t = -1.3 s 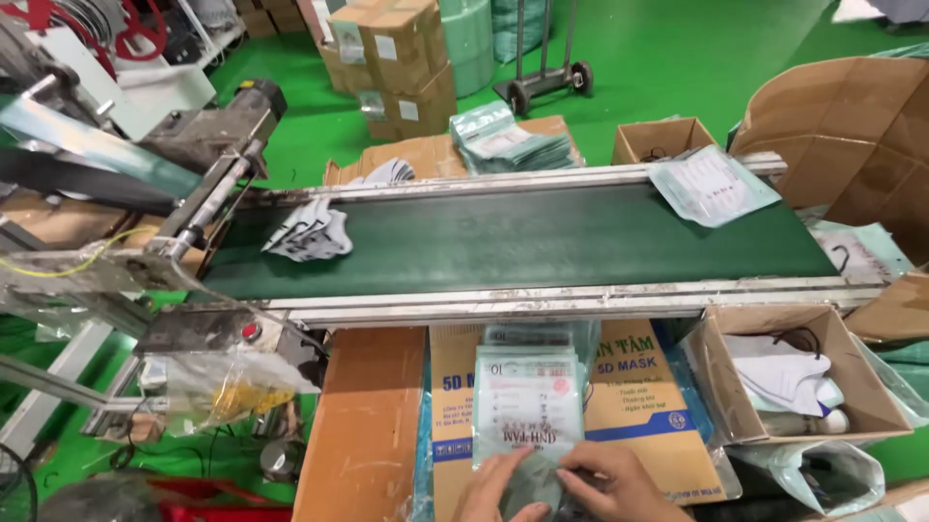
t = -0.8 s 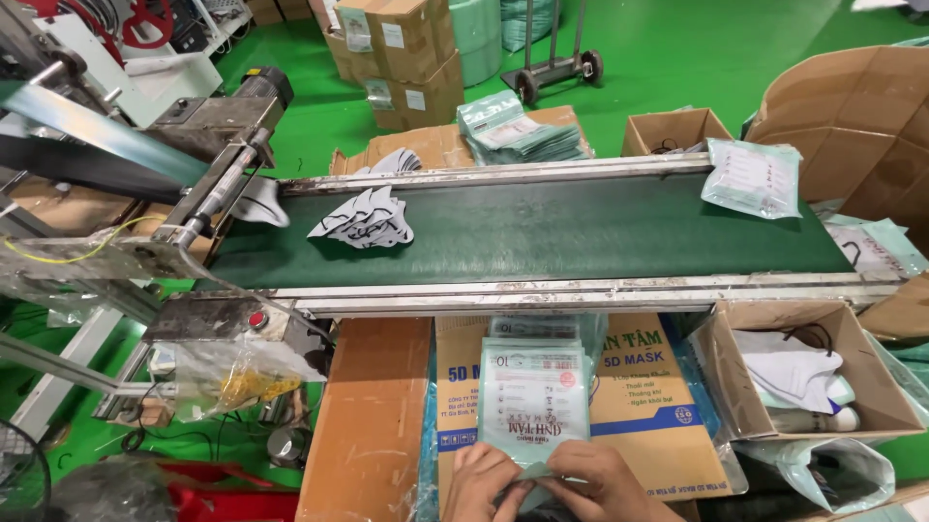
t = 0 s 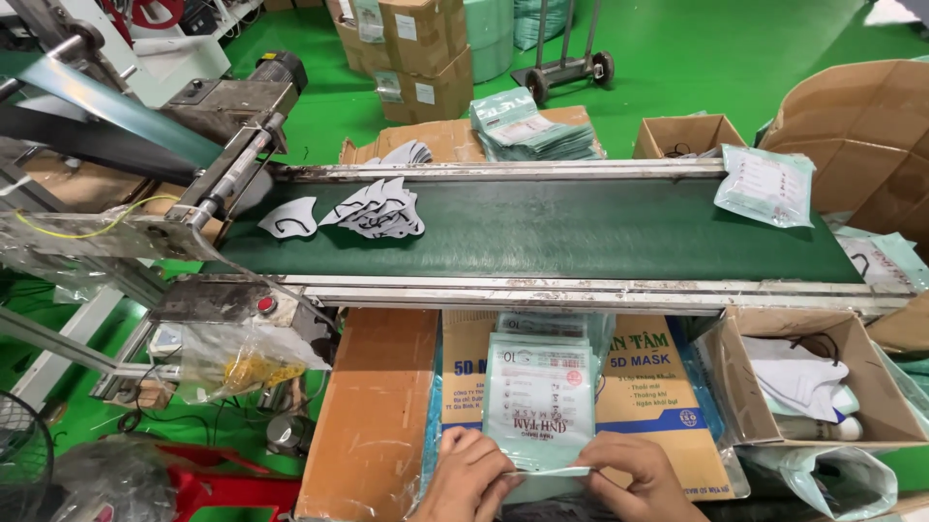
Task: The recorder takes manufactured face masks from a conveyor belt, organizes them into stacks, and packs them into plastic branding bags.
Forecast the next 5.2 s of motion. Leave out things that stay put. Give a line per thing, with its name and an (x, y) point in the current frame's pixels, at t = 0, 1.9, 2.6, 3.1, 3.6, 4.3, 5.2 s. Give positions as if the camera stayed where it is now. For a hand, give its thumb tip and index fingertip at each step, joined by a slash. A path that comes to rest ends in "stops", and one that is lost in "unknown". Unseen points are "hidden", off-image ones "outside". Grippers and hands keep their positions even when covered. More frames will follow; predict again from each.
green plastic mask bag: (549, 490) (562, 263) stops
stack of grey masks: (374, 210) (362, 208) (422, 389) (403, 432) (413, 430) (431, 422) outside
left hand: (515, 486)/(507, 477) (393, 222)/(393, 208) (435, 419)/(405, 332) (414, 464)/(397, 383) (421, 458)/(402, 406) (433, 511)/(405, 413) outside
right hand: (593, 478)/(584, 468) (692, 366)/(692, 358) (473, 419)/(466, 390) (436, 448)/(427, 393) (444, 449)/(436, 411) (463, 468)/(450, 455) (569, 468)/(571, 461)

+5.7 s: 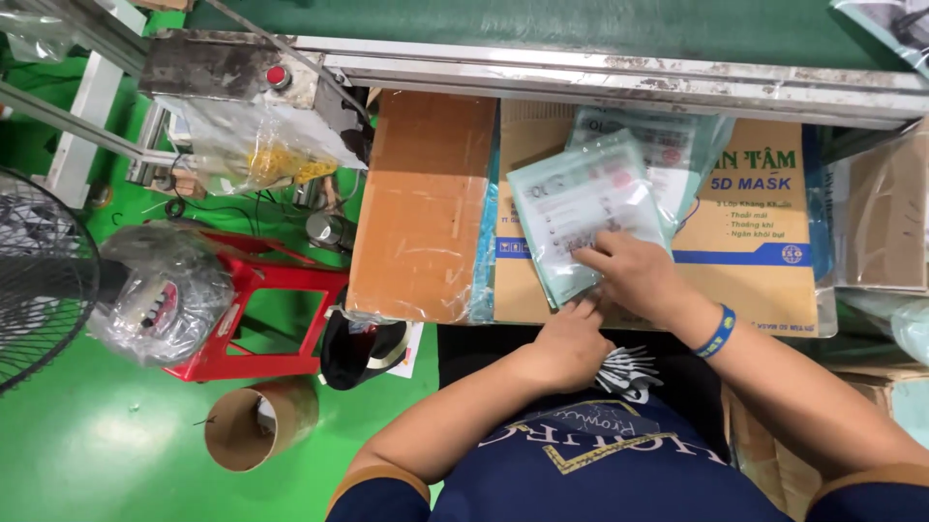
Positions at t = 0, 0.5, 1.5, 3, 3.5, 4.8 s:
stack of grey masks: (627, 371) (567, 286) hidden hidden hidden hidden
green plastic mask bag: (588, 215) (692, 250) (616, 349) outside stops
stack of grey masks: outside outside outside outside (578, 13) (882, 195)
left hand: (601, 357)/(603, 350) (540, 284)/(558, 257) (598, 323)/(592, 275) outside (594, 115)/(558, 35) (604, 224)/(589, 223)
right hand: (608, 273)/(584, 256) (623, 255)/(616, 233) (638, 318)/(630, 304) (881, 152)/(892, 136) (586, 173)/(616, 90) (775, 232)/(789, 213)

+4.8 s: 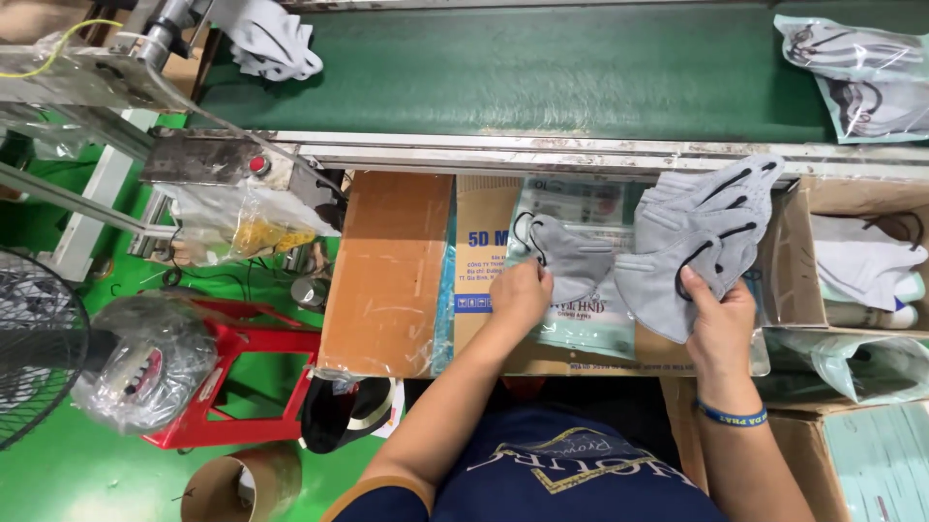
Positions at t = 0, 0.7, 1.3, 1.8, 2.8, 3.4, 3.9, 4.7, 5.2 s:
stack of grey masks: (697, 239) (516, 255) (409, 299) (398, 296) (407, 319) (455, 314) (566, 394) (503, 327) hidden
green plastic mask bag: (584, 302) (584, 302) (584, 302) (584, 302) (584, 302) (584, 302) (587, 260) (628, 277) (577, 400)
left hand: (550, 275)/(538, 275) (514, 280)/(462, 195) (443, 334)/(413, 266) (439, 310)/(425, 279) (453, 343)/(422, 285) (459, 353)/(461, 321) (541, 390)/(560, 338) (523, 327)/(524, 306) (587, 411)/(596, 391)
right hand: (688, 272)/(698, 255) (562, 272)/(558, 262) (459, 313)/(454, 273) (456, 301)/(453, 253) (450, 343)/(444, 298) (499, 359)/(492, 327) (592, 330)/(583, 315) (552, 324)/(548, 279) (556, 381)/(544, 333)

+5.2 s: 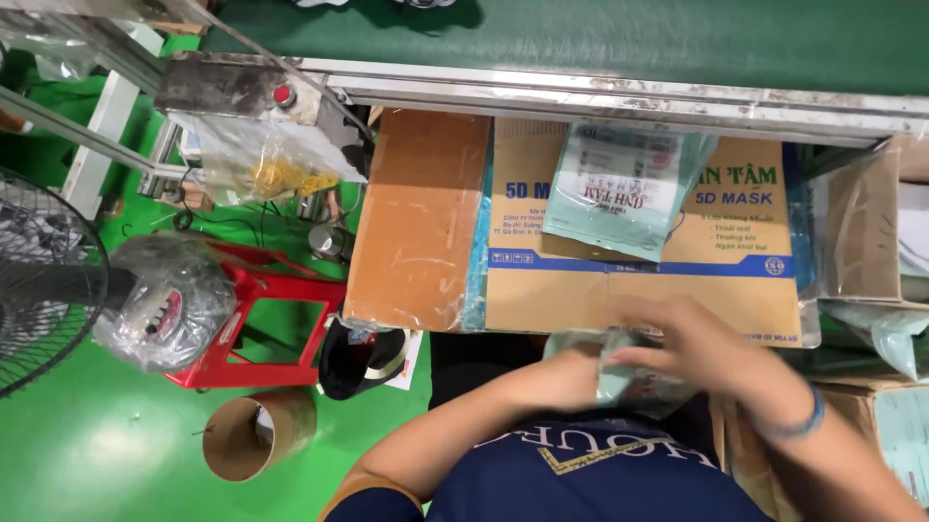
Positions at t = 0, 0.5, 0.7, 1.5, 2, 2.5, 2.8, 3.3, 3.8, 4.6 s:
green plastic mask bag: (624, 374) (632, 353) (645, 357) (679, 245) outside stops
stack of grey masks: outside outside outside outside outside outside (592, 179) (510, 286) (520, 266) (607, 329)
green plastic mask bag: (617, 188) (617, 188) (617, 188) (617, 188) (617, 188) (617, 188) (617, 188) (617, 188) (617, 188) (642, 199)
left hand: (628, 385)/(637, 365) (600, 327)/(591, 318) (590, 328)/(587, 320) (657, 209)/(640, 200) (428, 16)/outside (598, 51)/outside (560, 224)/(536, 108) (497, 306)/(486, 247) (519, 305)/(500, 258) (591, 331)/(603, 262)
right hand: (607, 354)/(598, 303) (639, 323)/(629, 314) (671, 318)/(654, 305) (816, 251)/(800, 240) (812, 268)/(795, 274) (593, 187)/(659, 94) (600, 231)/(607, 192) (523, 304)/(517, 249) (535, 302)/(532, 277) (623, 268)/(621, 264)

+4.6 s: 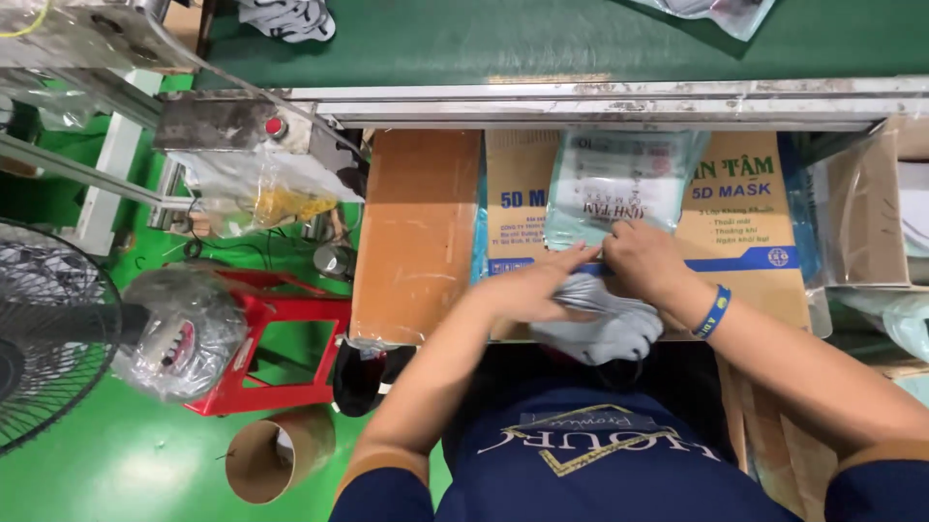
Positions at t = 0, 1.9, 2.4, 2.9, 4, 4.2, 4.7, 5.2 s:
green plastic mask bag: (617, 188) (658, 316) (654, 313) (621, 343) outside stops
stack of grey masks: (287, 17) (287, 17) (287, 17) (287, 17) outside outside (574, 256) (567, 285)
right hand: (618, 259)/(616, 255) (633, 316)/(633, 303) (630, 321)/(622, 309) (662, 331)/(648, 319) (692, 187)/(688, 182) (615, 156)/(635, 103) (583, 275)/(588, 227) (609, 326)/(606, 253)

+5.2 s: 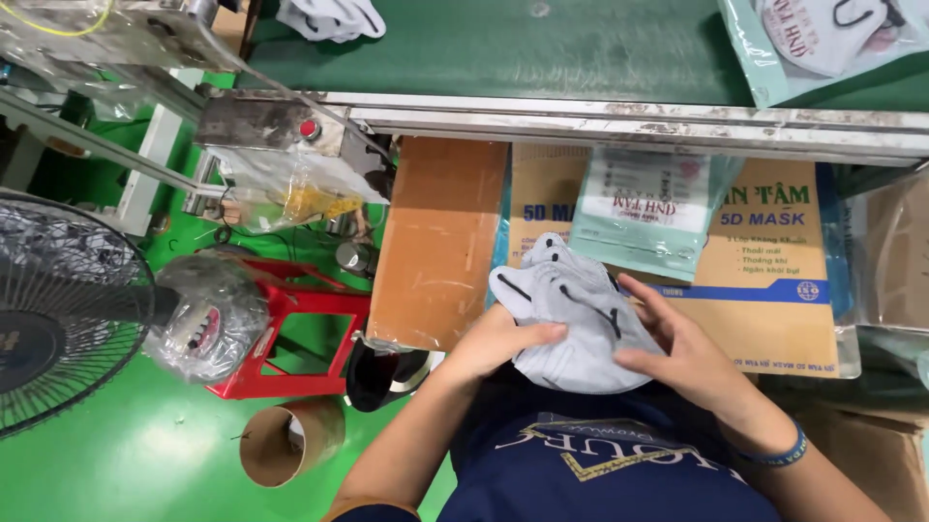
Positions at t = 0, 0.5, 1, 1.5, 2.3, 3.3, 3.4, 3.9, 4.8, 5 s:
stack of grey masks: (573, 319) (557, 312) (529, 297) (542, 261) (598, 340) (549, 263) (567, 267) hidden hidden hidden
green plastic mask bag: (642, 210) (642, 210) (642, 210) (642, 210) (626, 190) (627, 213) (651, 238) (611, 347) (640, 328) (762, 54)
left hand: (560, 334)/(569, 295) (538, 333)/(534, 272) (535, 315)/(525, 254) (524, 338)/(509, 266) (596, 331)/(607, 298) (574, 252)/(578, 236) (577, 269)/(585, 250) (634, 373)/(639, 359) (611, 298)/(606, 290) (700, 31)/(682, 35)
right hand: (616, 357)/(617, 279) (571, 335)/(580, 280) (550, 313)/(545, 272) (542, 312)/(540, 286) (623, 247)/(622, 230) (585, 270)/(586, 222) (589, 278)/(590, 232) (628, 347)/(622, 303) (714, 310)/(685, 289) (828, 270)/(803, 252)

